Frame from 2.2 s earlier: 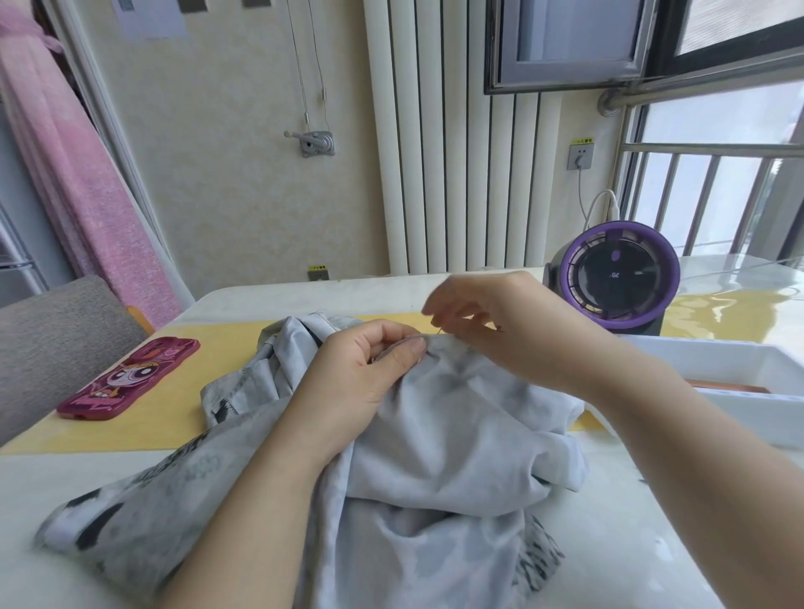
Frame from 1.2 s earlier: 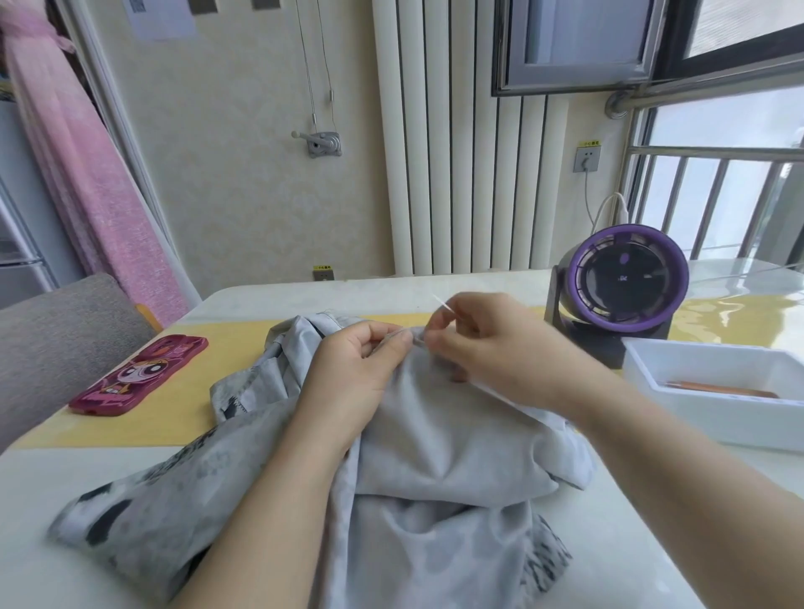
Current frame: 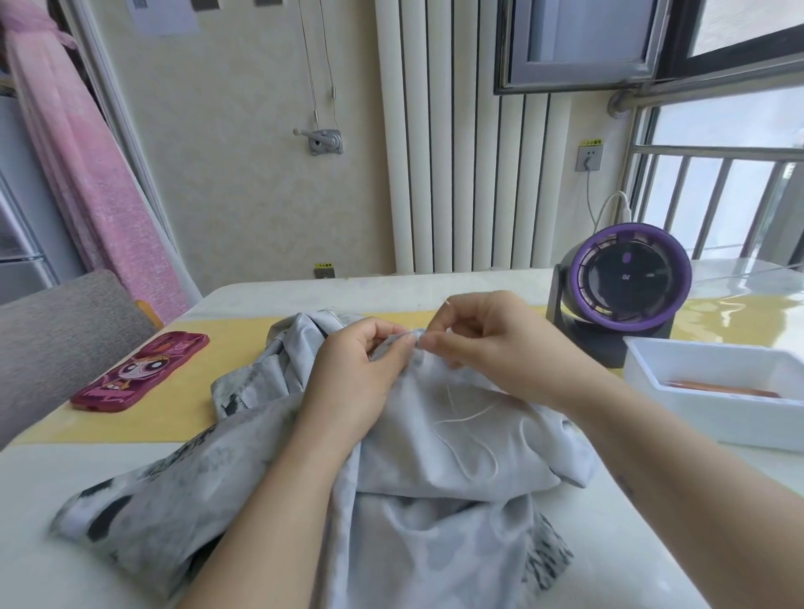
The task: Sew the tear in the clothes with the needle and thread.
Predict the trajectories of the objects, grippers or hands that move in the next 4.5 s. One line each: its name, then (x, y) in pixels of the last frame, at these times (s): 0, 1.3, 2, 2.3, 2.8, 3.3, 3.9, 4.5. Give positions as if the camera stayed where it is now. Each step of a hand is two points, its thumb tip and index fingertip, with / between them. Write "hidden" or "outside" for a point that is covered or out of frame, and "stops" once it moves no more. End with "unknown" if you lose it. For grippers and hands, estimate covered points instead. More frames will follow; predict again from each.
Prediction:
sewing needle with white thread: (448, 305) (495, 294) (431, 345) (429, 341) (422, 331) (402, 303) (454, 309) (503, 233)
left hand: (413, 332)/(416, 335) (419, 342)/(427, 343) (414, 330)/(418, 335) (417, 331)/(421, 336) (403, 322)/(410, 324) (412, 324)/(423, 325) (430, 332)/(439, 339) (419, 330)/(427, 335)
right hand: (414, 335)/(432, 351) (472, 301)/(478, 293) (439, 337)/(435, 354) (440, 334)/(435, 351) (430, 326)/(430, 331) (417, 338)/(429, 329) (464, 265)/(449, 289) (500, 242)/(498, 263)

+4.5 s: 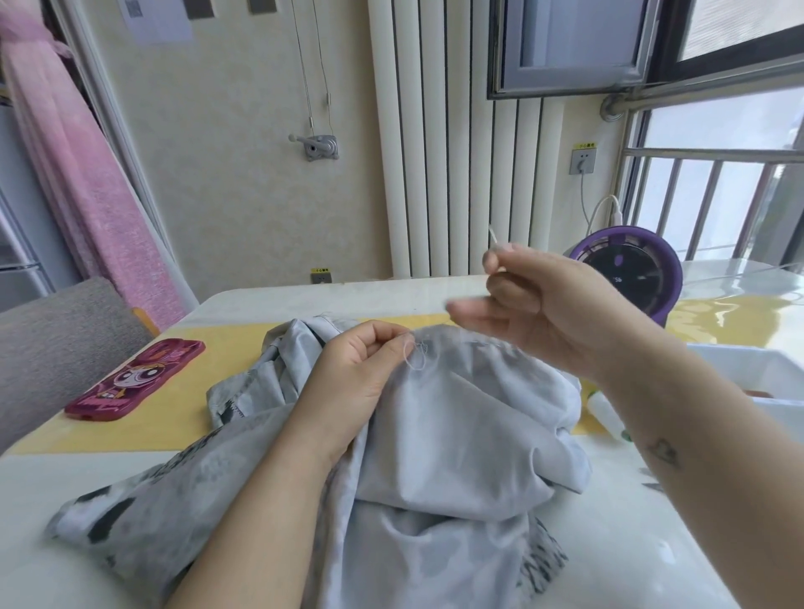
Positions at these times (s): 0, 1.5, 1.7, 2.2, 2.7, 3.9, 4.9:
sewing needle with white thread: (494, 239) (445, 320) (440, 340) (433, 339) (432, 336) (412, 325) (449, 306)
left hand: (413, 335)/(420, 340) (426, 345)/(428, 344) (425, 345)/(427, 344) (415, 339)/(420, 342) (415, 341)/(420, 340) (405, 336)/(420, 335) (392, 337)/(394, 344)
right hand: (491, 247)/(489, 268) (463, 316)/(446, 331) (459, 325)/(438, 341) (455, 332)/(430, 346) (450, 337)/(420, 345) (427, 325)/(406, 323) (446, 288)/(453, 301)

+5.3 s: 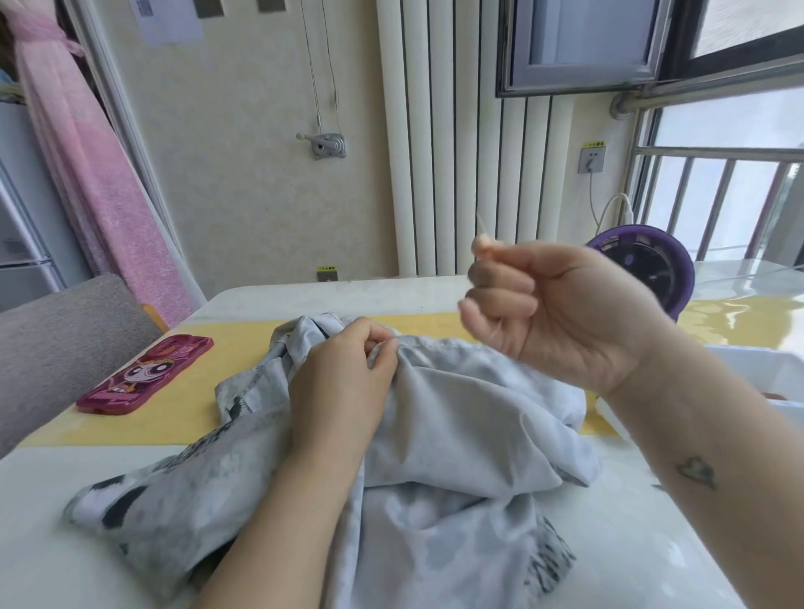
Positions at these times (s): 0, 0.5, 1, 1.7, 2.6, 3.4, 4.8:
sewing needle with white thread: (481, 229) (428, 336) (487, 246) (451, 337) (481, 313) (485, 295) (482, 289)
left hand: (393, 332)/(394, 344) (408, 330)/(414, 333) (398, 345)/(401, 355) (409, 333)/(414, 336) (424, 348)/(402, 356) (365, 325)/(373, 323) (416, 335)/(414, 327)
right hand: (478, 252)/(492, 247) (409, 344)/(427, 360) (471, 247)/(484, 258) (448, 333)/(442, 331) (451, 329)/(466, 332) (452, 297)/(471, 304) (455, 293)/(475, 301)

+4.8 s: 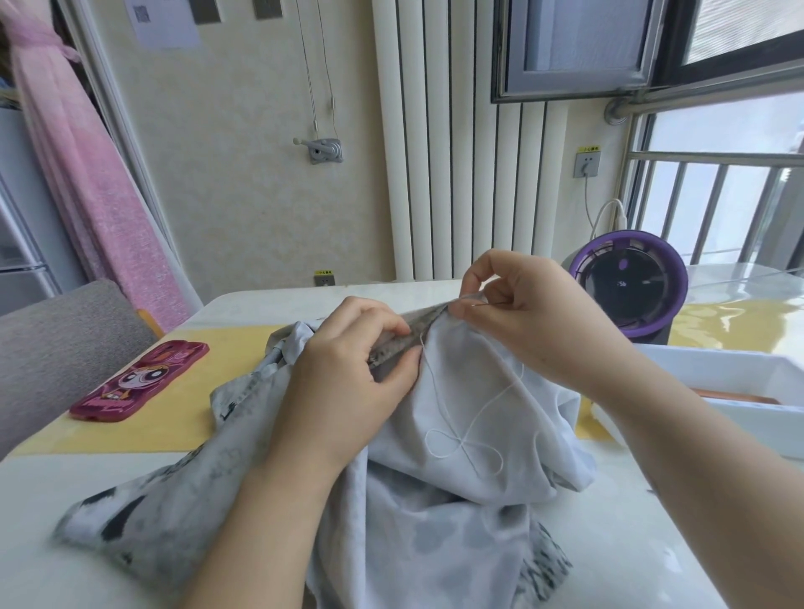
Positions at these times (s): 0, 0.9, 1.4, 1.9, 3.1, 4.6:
sewing needle with white thread: (476, 295) (475, 309) (470, 321) (451, 291) (431, 349) (425, 308)
left hand: (411, 341)/(409, 333) (403, 333)/(408, 312) (414, 331)/(418, 348) (411, 336)/(420, 342) (422, 333)/(425, 345) (419, 332)/(428, 336)
right hand: (449, 299)/(470, 307) (449, 315)/(468, 319) (444, 327)/(464, 332) (456, 296)/(451, 319) (442, 349)/(438, 384) (448, 286)/(436, 310)

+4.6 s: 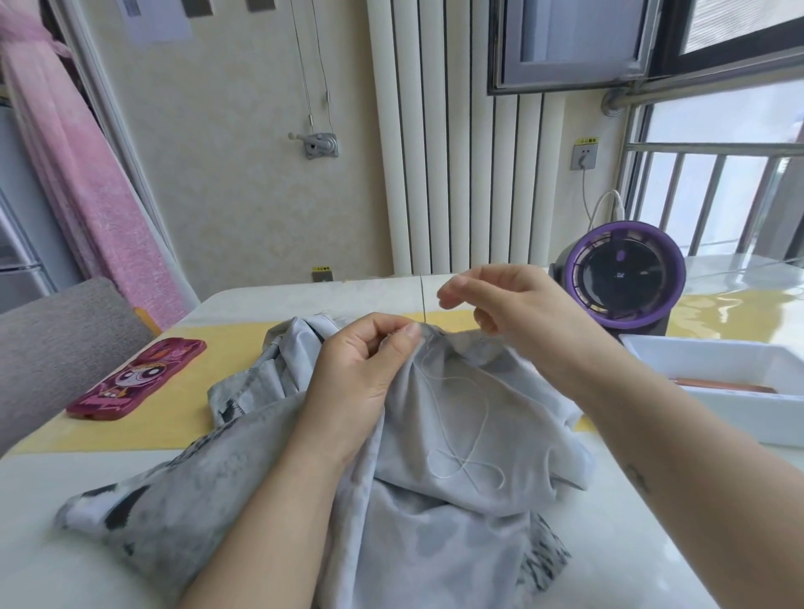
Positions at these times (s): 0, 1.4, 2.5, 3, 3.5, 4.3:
sewing needle with white thread: (422, 301) (485, 244) (438, 330) (435, 339) (433, 340) (413, 320)
left hand: (416, 325)/(425, 329) (407, 322)/(416, 328) (419, 339)/(427, 343) (418, 339)/(426, 341) (414, 341)/(423, 343) (396, 327)/(413, 329)
right hand: (444, 279)/(433, 303) (494, 258)/(494, 270) (455, 320)/(450, 331) (453, 331)/(440, 345) (451, 334)/(436, 345) (431, 315)/(422, 328)

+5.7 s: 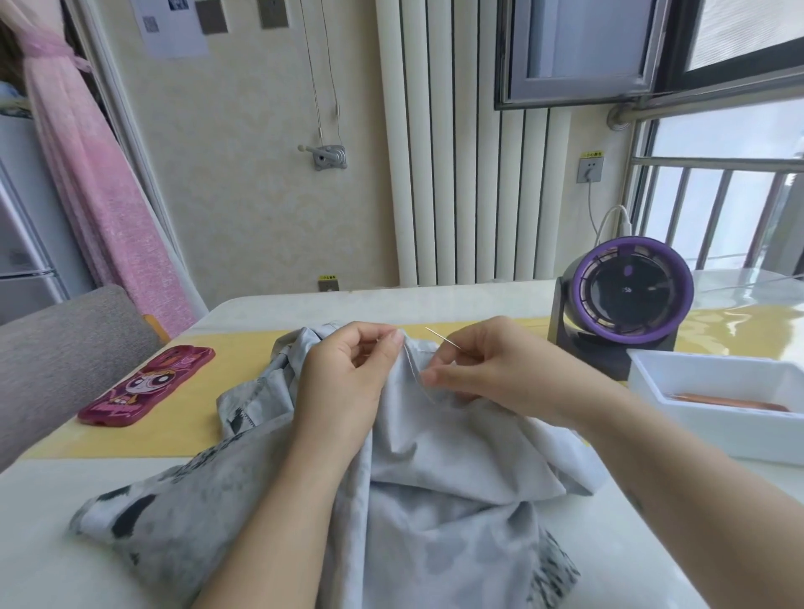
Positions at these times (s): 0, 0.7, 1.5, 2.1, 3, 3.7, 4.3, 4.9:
sewing needle with white thread: (442, 338) (512, 270) (444, 337) (463, 316) (449, 344) (415, 347) (423, 352) (423, 355)
left hand: (397, 329)/(403, 332) (403, 339)/(411, 343) (407, 337)/(414, 337) (413, 338)/(418, 338) (411, 347)/(416, 351) (402, 346)/(406, 349) stops
right hand: (417, 374)/(431, 386) (458, 275)/(464, 293) (406, 359)/(424, 371) (433, 327)/(428, 314) (456, 319)/(451, 345) (428, 334)/(428, 333) (441, 353)/(435, 360) (443, 358)/(437, 362)

